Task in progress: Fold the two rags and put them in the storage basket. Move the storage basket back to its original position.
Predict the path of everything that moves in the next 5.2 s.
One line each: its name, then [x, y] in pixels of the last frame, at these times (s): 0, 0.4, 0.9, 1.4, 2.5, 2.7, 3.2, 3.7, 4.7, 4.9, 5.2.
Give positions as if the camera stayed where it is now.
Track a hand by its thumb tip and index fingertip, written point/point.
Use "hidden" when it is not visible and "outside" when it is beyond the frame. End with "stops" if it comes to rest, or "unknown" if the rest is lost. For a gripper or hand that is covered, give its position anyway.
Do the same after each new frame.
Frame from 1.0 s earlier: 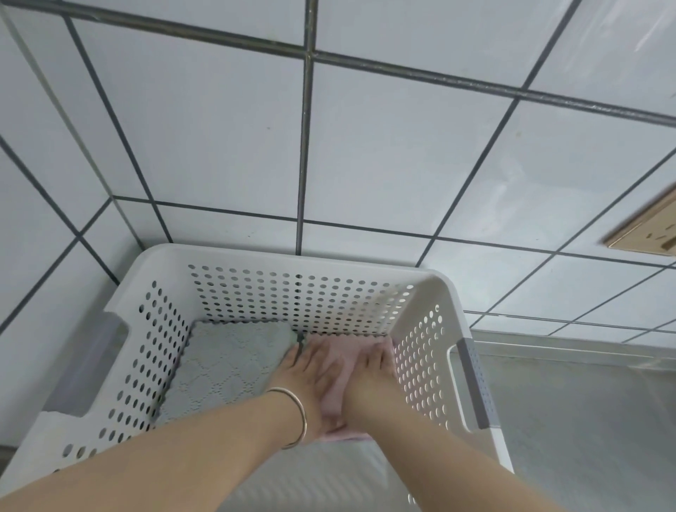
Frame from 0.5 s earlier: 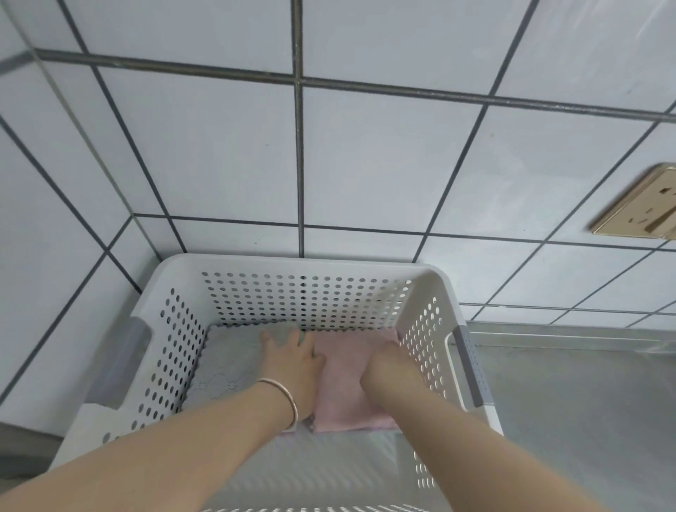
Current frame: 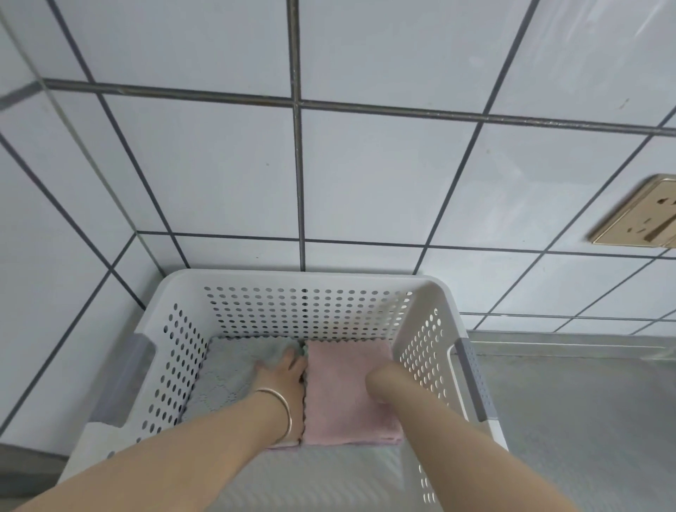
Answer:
white perforated storage basket: [298, 410] [298, 410] [298, 410] [298, 410] [411, 496] outside hidden hidden hidden hidden hidden
left hand: [303, 411]/[305, 371] [253, 393]/[253, 354] [257, 426]/[251, 359] [265, 363]/[261, 339] [198, 422]/[222, 394] [343, 474]/[362, 419] outside unknown
right hand: [381, 384]/[386, 379] [300, 372]/[296, 351] [273, 426]/[268, 362] [267, 385]/[258, 348] [624, 421]/[617, 436] outside unknown

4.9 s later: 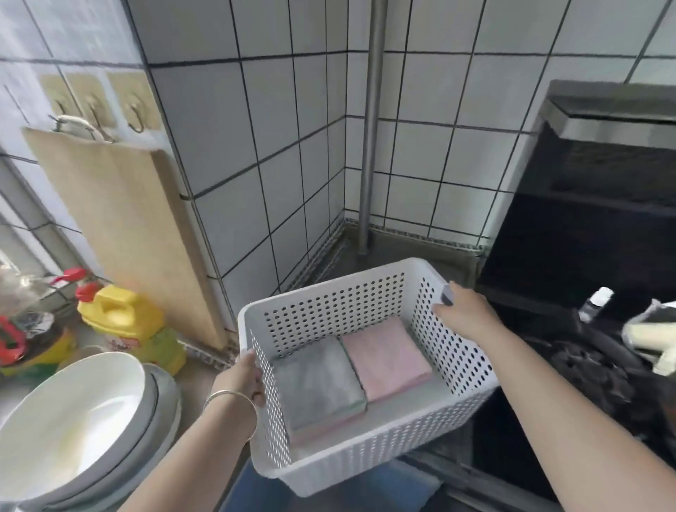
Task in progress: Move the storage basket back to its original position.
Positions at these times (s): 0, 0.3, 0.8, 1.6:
white perforated storage basket: [361, 375] [370, 349] [384, 311] [385, 297]
left hand: [252, 352]/[255, 367] [277, 329]/[282, 341] [324, 314]/[339, 320] [358, 308]/[371, 312]
right hand: [435, 302]/[445, 284] [425, 278]/[431, 270] [440, 279]/[459, 249] [441, 299]/[442, 277]

